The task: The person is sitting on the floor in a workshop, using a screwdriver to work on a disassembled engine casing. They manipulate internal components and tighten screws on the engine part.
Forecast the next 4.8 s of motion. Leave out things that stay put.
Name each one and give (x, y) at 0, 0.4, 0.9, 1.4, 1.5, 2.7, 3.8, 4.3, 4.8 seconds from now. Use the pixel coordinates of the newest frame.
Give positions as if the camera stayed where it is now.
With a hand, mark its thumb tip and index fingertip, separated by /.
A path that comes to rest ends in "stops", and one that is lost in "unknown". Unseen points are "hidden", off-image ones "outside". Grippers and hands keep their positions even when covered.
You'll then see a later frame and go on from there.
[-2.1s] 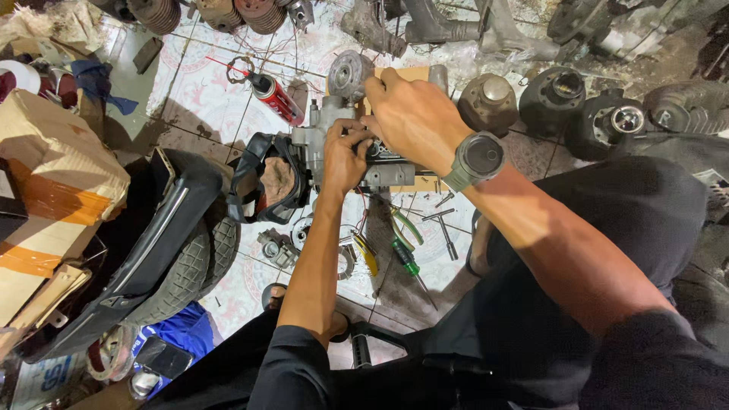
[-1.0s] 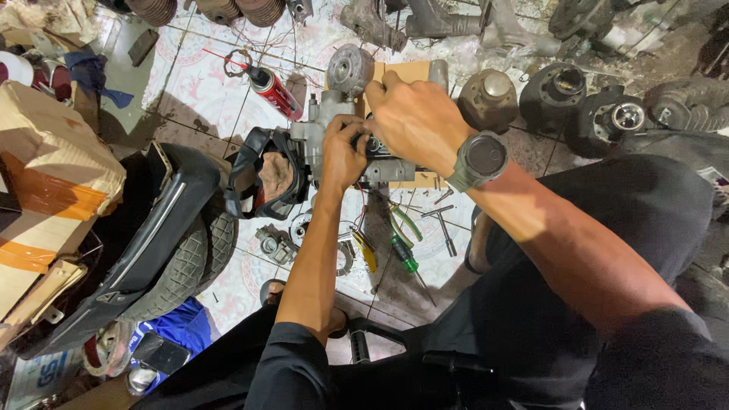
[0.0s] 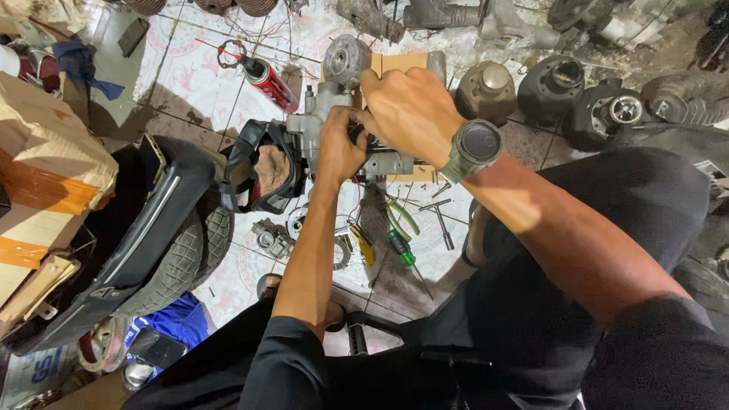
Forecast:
yellow and black screwdriver: hidden hidden (376, 110) (371, 111) (372, 113) (502, 107) (534, 65) (458, 167) (422, 202)
left hand: (360, 132)/(361, 121) (359, 133)/(371, 124) (361, 133)/(371, 123) (362, 132)/(372, 123) (362, 131)/(372, 123) (418, 198)/(415, 209) (420, 201)/(424, 189) (408, 222)/(407, 212) (368, 221)/(365, 221)
right hand: (357, 114)/(382, 89) (369, 125)/(378, 93) (372, 118)/(385, 88) (367, 110)/(388, 81) (371, 107)/(393, 84) (467, 121)/(485, 85) (514, 131)/(541, 101) (462, 195)/(473, 168) (435, 217)/(444, 182)

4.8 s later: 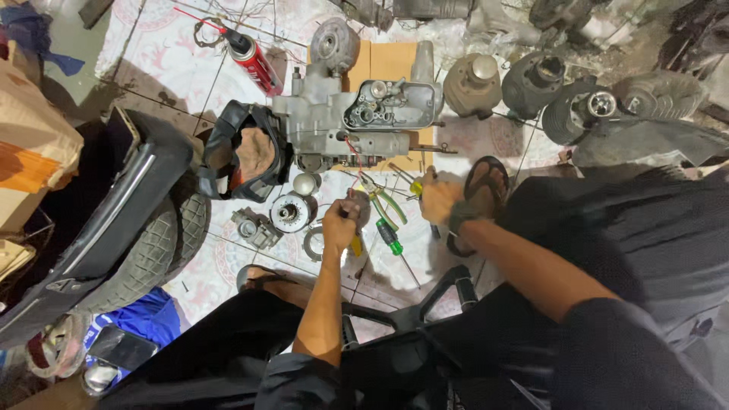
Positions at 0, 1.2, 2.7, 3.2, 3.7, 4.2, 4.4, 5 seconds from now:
green-handled screwdriver: (395, 247) (380, 223) (401, 220) (403, 220) (377, 229) (369, 227) stops
left hand: (356, 208)/(352, 208) (350, 201)/(352, 195) (342, 169)/(349, 166) (352, 168)/(355, 165) (356, 162)/(356, 158) (353, 159)/(354, 157) stops
right hand: (423, 203)/(433, 169) (381, 248)/(376, 227) (412, 234)/(405, 214) (407, 238)/(405, 212) (372, 234)/(372, 219) (362, 231)/(361, 219) (365, 227)/(362, 217) (355, 207)/(353, 211)

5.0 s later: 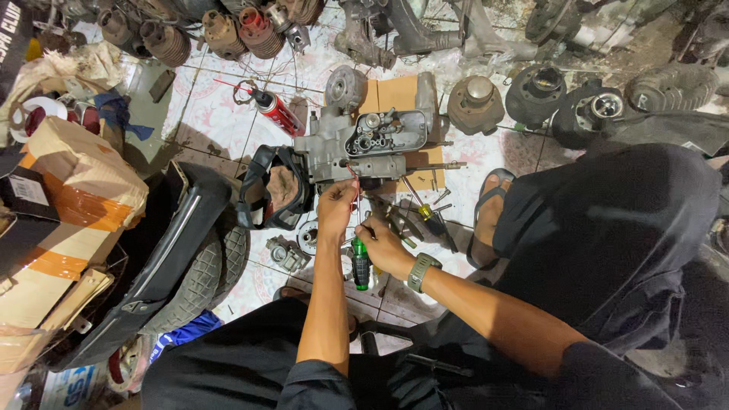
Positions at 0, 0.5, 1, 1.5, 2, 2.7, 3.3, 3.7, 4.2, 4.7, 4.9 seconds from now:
left hand: (355, 183)/(355, 183) (366, 190)/(367, 189) (365, 192)/(370, 189) (366, 188)/(362, 187) (368, 190)/(369, 190) (361, 189)/(366, 192) stops

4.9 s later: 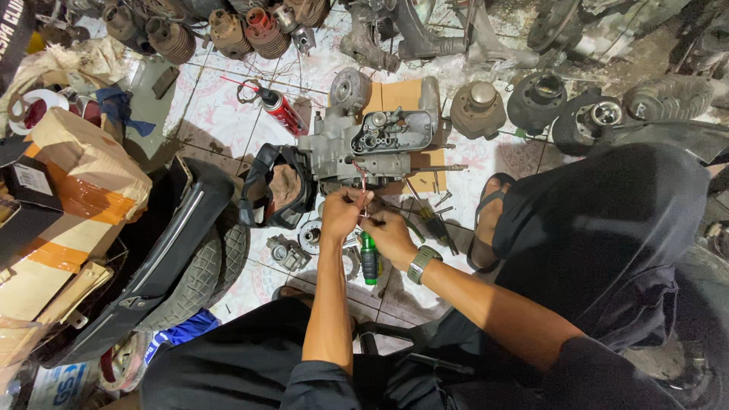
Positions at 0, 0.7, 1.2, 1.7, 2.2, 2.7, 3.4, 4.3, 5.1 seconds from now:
green-handled screwdriver: (368, 240) (373, 242) (369, 239) (367, 238) (367, 239) (367, 238) (364, 242) (373, 251) (256, 147)
left hand: (370, 193)/(367, 195) (376, 193)/(367, 195) (371, 193)/(368, 194) (370, 193)/(368, 195) (372, 192)/(363, 194) (371, 191)/(372, 194) (369, 189)/(366, 193) (368, 227)/(374, 227) (243, 115)/(268, 119)
right hand: (360, 220)/(363, 222) (361, 220)/(361, 227) (362, 221)/(362, 225) (368, 212)/(361, 225) (369, 216)/(364, 227) (362, 210)/(360, 218) (353, 224)/(355, 220) (362, 260)/(372, 238) (347, 78)/(360, 81)

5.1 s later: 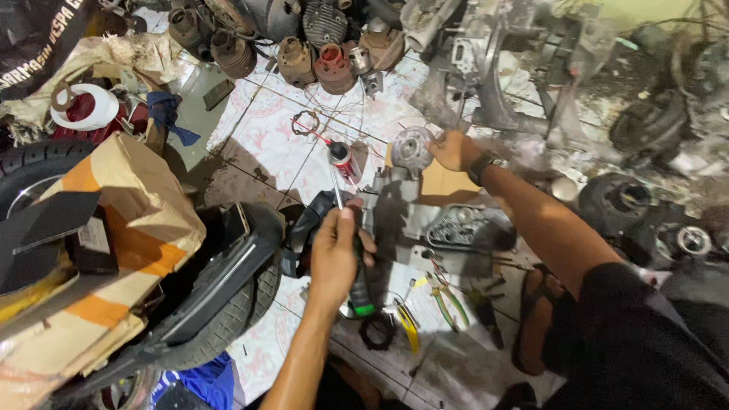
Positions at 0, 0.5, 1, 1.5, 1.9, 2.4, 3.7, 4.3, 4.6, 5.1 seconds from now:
green-handled screwdriver: (351, 245) (318, 224) (310, 233) (318, 266) (375, 306) (398, 285) (628, 199) (590, 195) (584, 222) (546, 287)
round grey metal plate: (412, 150) (414, 149) (409, 137) (488, 110) (645, 183) (577, 229) (573, 251) (570, 247) (580, 250) (580, 250)
left hand: (345, 211)/(366, 213) (317, 198)/(330, 201) (309, 206)/(321, 205) (322, 237)/(339, 238) (392, 282)/(407, 275) (413, 261)/(426, 256) (646, 205)/(644, 178) (608, 198)/(604, 168) (609, 226)/(596, 175) (576, 301)/(538, 266)
right hand: (427, 147)/(437, 148) (414, 147)/(433, 161) (405, 137)/(425, 117) (502, 109)/(530, 82) (677, 198)/(709, 170) (594, 229)/(612, 231) (585, 261)/(588, 266) (572, 266)/(569, 271) outside/(725, 227) (555, 354)/(555, 312)

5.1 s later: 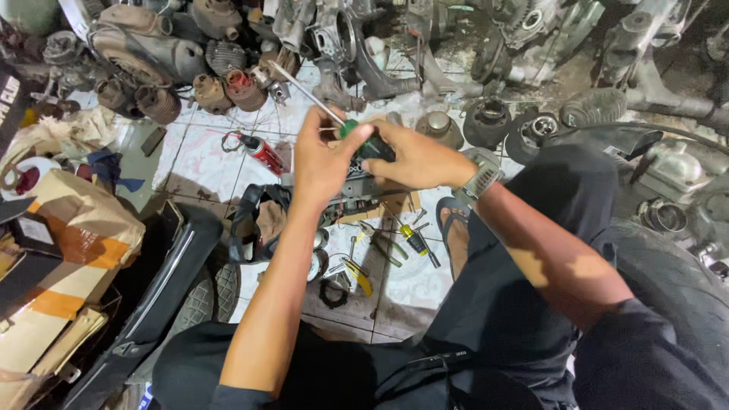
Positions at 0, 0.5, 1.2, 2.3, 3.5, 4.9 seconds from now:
green-handled screwdriver: (345, 125) (441, 157) (442, 186) (460, 189) (473, 147) (459, 138)
left hand: (368, 129)/(344, 119) (230, 161)/(256, 160) (287, 182)/(279, 186) (275, 237)/(282, 238) (401, 227)/(402, 231) (377, 260)/(371, 265)
right hand: (364, 167)/(362, 144) (423, 163)/(426, 168) (431, 180)/(428, 184) (445, 191)/(445, 193) (454, 153)/(456, 153) (439, 144)/(445, 145)

